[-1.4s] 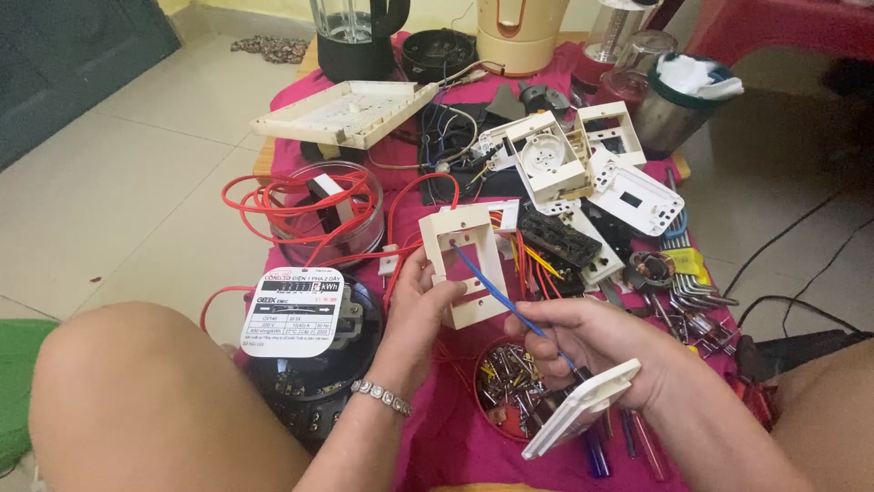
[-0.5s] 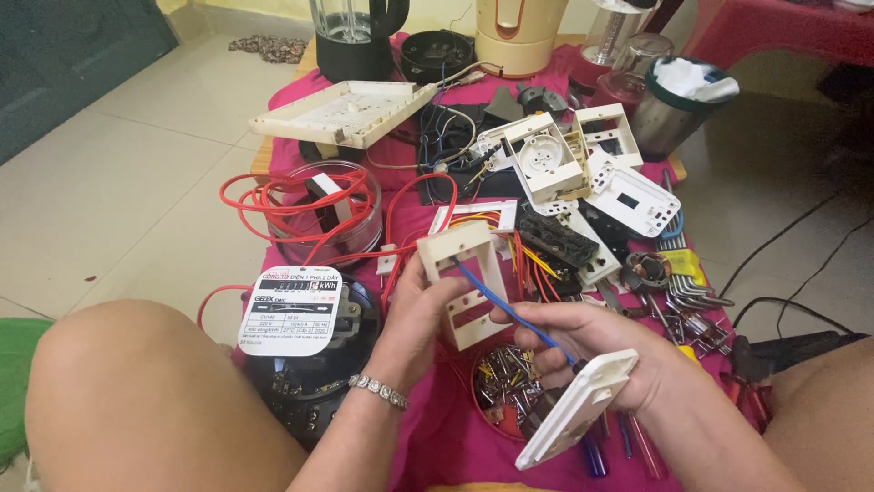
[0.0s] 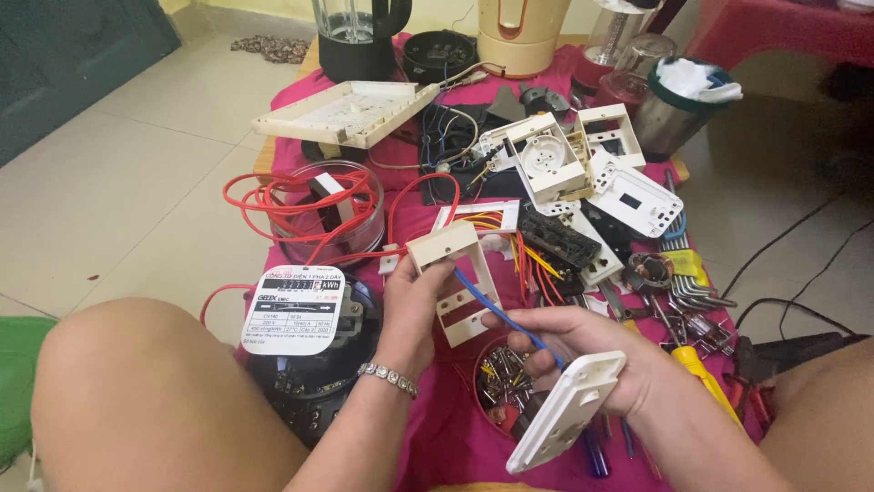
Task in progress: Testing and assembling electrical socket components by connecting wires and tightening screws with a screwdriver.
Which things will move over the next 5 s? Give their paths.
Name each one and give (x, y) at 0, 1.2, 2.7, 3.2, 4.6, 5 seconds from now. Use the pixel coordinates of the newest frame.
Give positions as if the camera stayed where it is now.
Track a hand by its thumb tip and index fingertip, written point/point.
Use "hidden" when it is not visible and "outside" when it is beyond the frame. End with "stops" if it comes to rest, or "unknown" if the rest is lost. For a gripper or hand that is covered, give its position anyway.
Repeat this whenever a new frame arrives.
cream socket back box: (457, 282) (494, 284) (480, 256) stops
white socket faceplate with blue wires: (567, 410) (546, 357) (524, 275) (516, 269) (499, 262) (496, 264)
left hand: (445, 269)/(446, 251) (486, 274)/(482, 262) (470, 258)/(480, 233) (509, 282)/(490, 235) (506, 263)/(479, 224) (501, 253)/(481, 229)
right hand: (520, 320)/(490, 322) (527, 277)/(520, 284) (498, 322)/(557, 261) (493, 315)/(551, 256) (486, 327)/(548, 247) (482, 327)/(542, 249)

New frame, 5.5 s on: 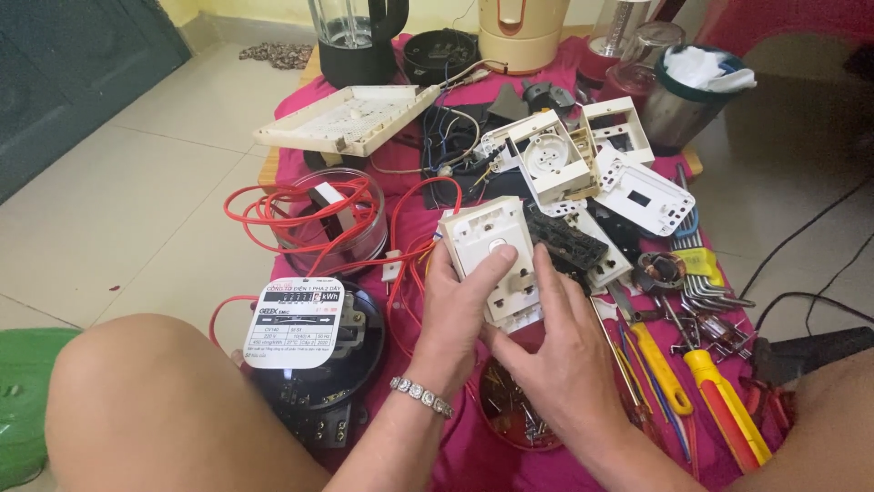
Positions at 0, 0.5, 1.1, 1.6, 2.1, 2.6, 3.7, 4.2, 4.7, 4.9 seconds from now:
left hand: (503, 258)/(484, 232) (507, 261)/(485, 231) (504, 260)/(487, 235) (499, 261)/(486, 236) (503, 268)/(490, 234) (495, 257)/(488, 229) (495, 250)/(483, 228) (499, 254)/(479, 227) (497, 247)/(466, 230) (497, 244)/(470, 236)
right hand: (492, 335)/(545, 248) (492, 335)/(546, 253) (490, 337)/(545, 252) (518, 304)/(527, 259) (518, 309)/(512, 272) (514, 305)/(502, 277) (514, 306)/(500, 281) (514, 304)/(499, 280) (514, 300)/(508, 254) (515, 299)/(505, 255)

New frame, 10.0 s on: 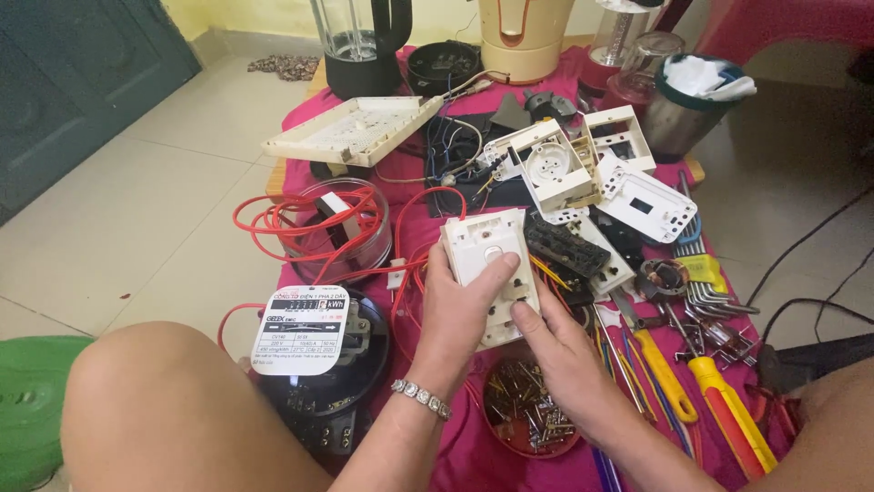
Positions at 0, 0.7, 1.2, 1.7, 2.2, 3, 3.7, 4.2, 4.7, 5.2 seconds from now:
cream socket back box: (483, 272) (483, 273) (485, 282) (470, 315) (461, 310) (469, 311) stops
white socket faceplate with blue wires: (493, 277) (493, 280) (494, 297) (484, 329) (474, 324) (482, 325) stops
left hand: (507, 265)/(470, 242) (503, 263)/(473, 245) (527, 297)/(476, 254) (503, 332)/(463, 293) (497, 325)/(453, 293) (498, 329)/(460, 292) stops
right hand: (520, 307)/(515, 269) (521, 309)/(518, 273) (572, 319)/(570, 316) (562, 361)/(562, 361) (563, 342)/(565, 333) (539, 348)/(535, 336) (556, 344)/(548, 335) (576, 410)/(569, 405) (554, 411)/(546, 391) (569, 390)/(557, 384)

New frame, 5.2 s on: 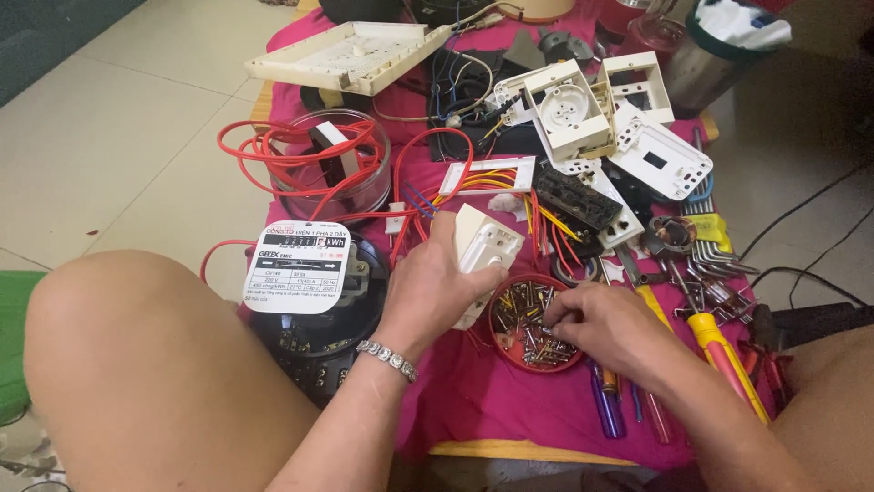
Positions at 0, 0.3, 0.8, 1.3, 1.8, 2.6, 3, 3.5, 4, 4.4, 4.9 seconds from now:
cream socket back box: (472, 256) (472, 255) (473, 256) (473, 257) (472, 257) (473, 255) (473, 257) (475, 257) (475, 256) (470, 255) (443, 235)
white socket faceplate with blue wires: (485, 271) (485, 270) (486, 271) (484, 272) (482, 272) (485, 271) (485, 273) (487, 273) (487, 271) (481, 270) (451, 242)
left hand: (500, 275)/(462, 239) (503, 277)/(462, 240) (502, 276)/(462, 239) (495, 271)/(462, 233) (501, 273)/(464, 234) (501, 275)/(464, 238) (503, 277)/(464, 240) (499, 279)/(458, 238) (504, 277)/(464, 241) (503, 274)/(462, 238) (490, 225)/(441, 206)
right hand: (561, 338)/(550, 333) (561, 339)/(546, 333) (557, 327)/(539, 321) (542, 324)/(527, 315) (564, 315)/(548, 306) (571, 306)/(551, 289) (603, 323)/(578, 332) (596, 333)/(575, 341) (571, 340)/(561, 328) (562, 320)/(554, 311) (556, 266)/(550, 252)

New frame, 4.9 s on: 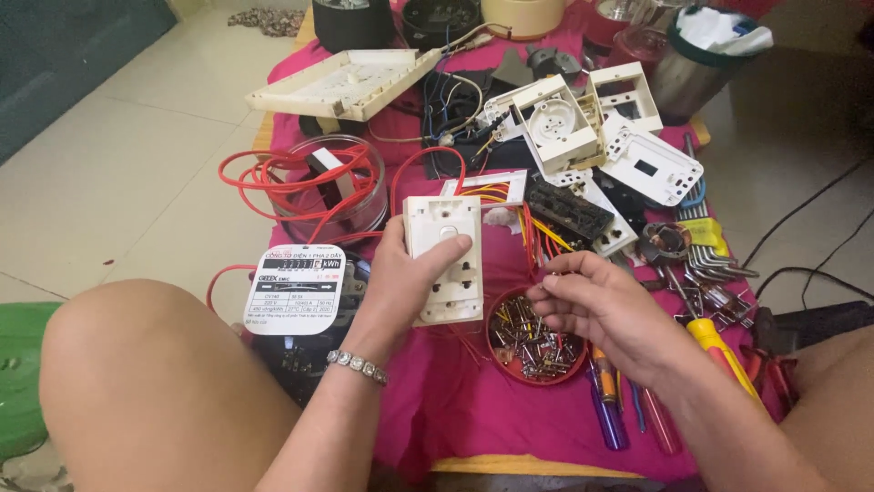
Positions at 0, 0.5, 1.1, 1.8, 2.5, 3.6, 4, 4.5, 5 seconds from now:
cream socket back box: (438, 254) (445, 259) (460, 252) (477, 243) (480, 245) (484, 247) stops
white socket faceplate with blue wires: (447, 261) (460, 266) (483, 267) (496, 264) (499, 267) stops
long metal screw: (553, 275) (519, 256) (493, 245) hidden hidden hidden hidden hidden hidden
left hand: (481, 244)/(436, 226) (491, 258)/(442, 231) (505, 269)/(457, 241) (505, 272)/(466, 239) (502, 280)/(470, 243) (503, 286)/(469, 243) stops
right hand: (550, 281)/(545, 267) (530, 260)/(528, 250) (501, 257)/(503, 255) (515, 255)/(511, 271) (524, 272)/(524, 268) (526, 279)/(522, 277) (529, 266)/(518, 269) (528, 274)/(518, 282) (522, 283)/(531, 285)

